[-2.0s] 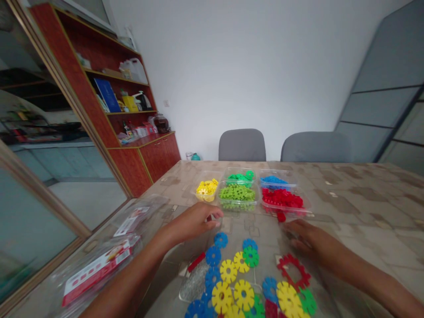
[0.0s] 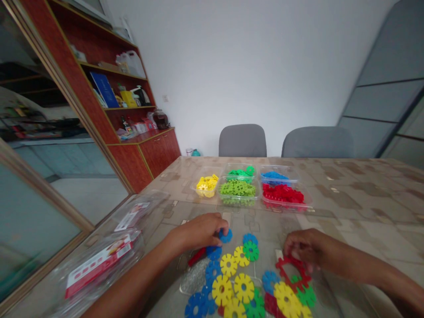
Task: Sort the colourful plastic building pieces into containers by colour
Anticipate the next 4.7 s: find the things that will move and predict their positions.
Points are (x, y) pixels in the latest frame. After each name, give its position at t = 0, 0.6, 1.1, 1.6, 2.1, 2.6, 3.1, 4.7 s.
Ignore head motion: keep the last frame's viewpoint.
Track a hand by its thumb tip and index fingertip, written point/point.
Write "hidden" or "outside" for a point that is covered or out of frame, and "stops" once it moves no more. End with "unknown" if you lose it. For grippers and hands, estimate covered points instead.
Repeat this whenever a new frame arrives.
red toothed ring piece: (293, 273) (291, 266) (293, 269) (279, 295) (271, 310) (275, 309) (276, 300) (294, 182)
red toothed bar: (197, 257) (197, 257) (197, 257) (197, 257) (197, 253) (199, 252) (203, 249) hidden
blue snowflake disc: (225, 235) (222, 238) (220, 238) (214, 242) stops
left hand: (219, 247)/(224, 238) (222, 249)/(225, 234) (219, 246)/(225, 243) (204, 248)/(214, 241) (199, 277)/(211, 247) (196, 259)/(210, 252) (202, 255)/(214, 249) unknown
right hand: (291, 257)/(290, 265) (295, 262)/(288, 260) (296, 263)/(290, 266) (280, 281)/(274, 290) (278, 307)/(262, 294) (282, 313)/(261, 293) outside/(265, 303) (287, 189)/(287, 183)

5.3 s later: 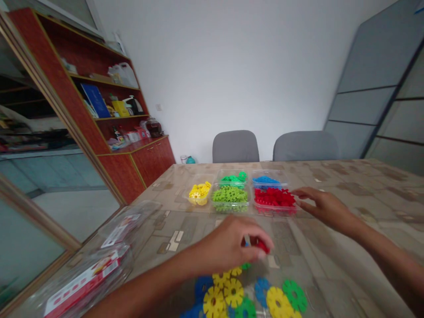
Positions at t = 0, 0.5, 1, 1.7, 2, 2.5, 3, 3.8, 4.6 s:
red toothed bar: (261, 246) (261, 185) hidden hidden hidden hidden hidden hidden hidden
yellow snowflake disc: (278, 302) (278, 302) (278, 302) (258, 288) (260, 275) (261, 277) (261, 277) (263, 284) (268, 271)
yellow snowflake disc: hidden hidden outside outside outside outside outside (262, 281) (266, 267)
yellow snowflake disc: (214, 302) (214, 302) (214, 302) (213, 299) (210, 279) (216, 266) (218, 268) (217, 257) (234, 266)
left hand: (267, 253)/(275, 257) (266, 184)/(265, 185) (225, 250)/(232, 248) outside/(221, 294) (207, 280)/(218, 281) (215, 266)/(224, 267) (219, 283)/(225, 267) (216, 266)/(222, 262) (232, 280)/(234, 260)
right hand: (298, 200)/(291, 195) (306, 207)/(301, 210) outside/(282, 279) (266, 296)/(258, 285) (270, 279)/(265, 277) (297, 309)/(277, 309) outside/(271, 308) (272, 290)/(265, 288) (262, 273)/(266, 272)

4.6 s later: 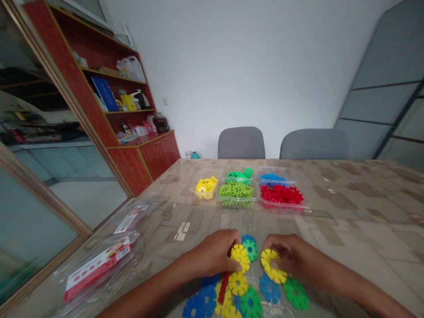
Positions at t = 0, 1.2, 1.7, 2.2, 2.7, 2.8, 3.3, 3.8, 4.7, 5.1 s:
yellow snowflake disc: (272, 264) (251, 257) (204, 178) hidden hidden hidden hidden hidden hidden hidden
yellow snowflake disc: (270, 261) (251, 254) (203, 176) hidden hidden hidden hidden hidden hidden hidden
yellow snowflake disc: (239, 258) (240, 253) (202, 176) hidden hidden hidden hidden hidden hidden hidden
green snowflake disc: (296, 293) (296, 293) (296, 293) (296, 293) (296, 293) (296, 293) (295, 292) (273, 267) (260, 279) (260, 279)
yellow snowflake disc: (238, 284) (238, 284) (238, 284) (238, 284) (238, 284) (238, 284) (238, 284) (238, 284) (240, 285) (262, 260)
left hand: (237, 271)/(239, 252) (256, 264)/(249, 253) (210, 172)/(208, 170) (213, 182)/(213, 177) (217, 193)/(221, 184) (216, 189)/(219, 179) (208, 200)/(213, 191) (220, 258)/(228, 248) (219, 316)/(223, 291) outside/(227, 295)
right hand: (268, 265)/(271, 264) (248, 254)/(255, 253) (259, 237)/(259, 239) (272, 244)/(274, 245) (293, 270)/(285, 269) (293, 269)/(288, 271) (318, 309)/(289, 277) (281, 275)/(268, 273) (249, 287)/(245, 281) (259, 256)/(264, 262)

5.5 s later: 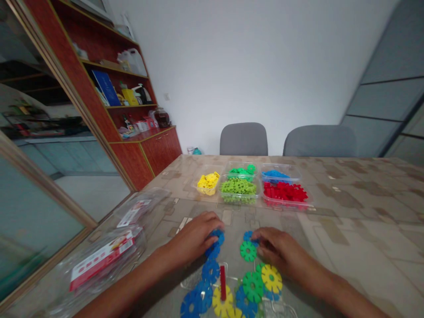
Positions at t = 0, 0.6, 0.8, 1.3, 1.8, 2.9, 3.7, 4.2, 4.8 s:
blue snowflake disc: (218, 237) (212, 245) (213, 248) (208, 272) (209, 269) (212, 268) (216, 262) (232, 254) (240, 255)
blue snowflake disc: (250, 237) (251, 238) (256, 240) (285, 299) (288, 293) (269, 296) (267, 291) (259, 258) (256, 258)
blue snowflake disc: (273, 295) (273, 295) (273, 295) (272, 293) (271, 291) (265, 285) (266, 290) (258, 259) (254, 258)
left hand: (217, 243)/(226, 238) (206, 258)/(215, 242) (207, 260)/(215, 244) (199, 293)/(216, 272) (201, 283)/(210, 264) (206, 283)/(217, 272) (212, 275)/(221, 264) (232, 267)/(230, 256) (247, 278)/(234, 248)
right hand: (260, 250)/(253, 249) (257, 246)/(245, 237) (261, 250)/(255, 239) (291, 296)/(274, 290) (296, 289)/(279, 292) (279, 296)/(264, 279) (278, 313)/(264, 280) (259, 272)/(264, 260) (246, 266)/(249, 267)

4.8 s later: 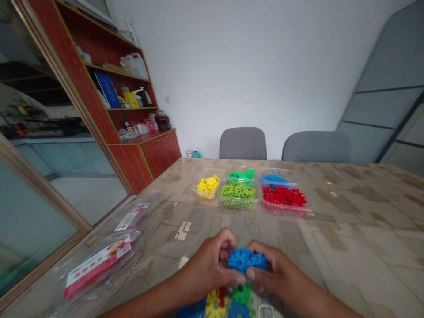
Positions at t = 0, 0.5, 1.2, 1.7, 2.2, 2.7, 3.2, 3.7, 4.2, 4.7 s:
blue snowflake disc: (241, 260) (283, 171) hidden hidden hidden hidden hidden hidden hidden hidden
blue snowflake disc: (257, 262) (285, 172) hidden hidden hidden hidden hidden hidden hidden hidden
blue snowflake disc: (256, 262) (284, 172) hidden hidden hidden hidden hidden hidden hidden hidden
pair of blue snowflake discs: (195, 307) (195, 307) (195, 307) outside hidden hidden hidden hidden (182, 312) (182, 312)
yellow snowflake disc: (269, 254) (269, 254) (269, 254) (269, 254) (270, 259) outside (257, 317) (234, 310) (198, 190) hidden
yellow snowflake disc: (215, 306) (215, 306) (215, 306) (215, 306) (212, 307) (209, 309) (206, 310) (229, 312) (196, 190) hidden
left hand: (247, 283)/(234, 253) (234, 248)/(233, 226) (221, 248)/(226, 241) outside/(210, 286) outside outside/(215, 310) outside/(211, 302) outside/(226, 302) (206, 190)/(197, 191) (203, 194)/(205, 190)
right hand: (246, 271)/(250, 273) (278, 172)/(280, 175) (276, 239)/(275, 244) (251, 295)/(244, 300) (276, 271)/(271, 261) outside outside/(263, 317) outside/(245, 305) (247, 267)/(247, 271) (248, 269)/(253, 279)

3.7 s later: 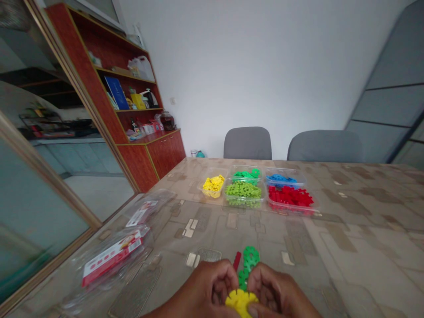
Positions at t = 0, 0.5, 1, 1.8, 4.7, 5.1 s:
green snowflake disc: hidden hidden hidden (257, 263) hidden (271, 289)
green snowflake disc: (250, 254) (250, 254) (250, 254) (255, 258) hidden (270, 286)
pair of blue snowflake discs: hidden (191, 305) (191, 305) (219, 289) (214, 289) (214, 290)
yellow snowflake disc: (242, 304) (205, 188) hidden hidden hidden hidden
yellow snowflake disc: (238, 303) (203, 188) hidden hidden hidden hidden
left hand: outside/(233, 298) (212, 188)/(203, 190) (209, 192)/(211, 189) (218, 313)/(231, 288) (207, 308)/(219, 282) (205, 313)/(219, 283)
right hand: (245, 316)/(252, 301) (253, 264)/(253, 269) (255, 267)/(259, 277) (264, 278)/(250, 258) unknown

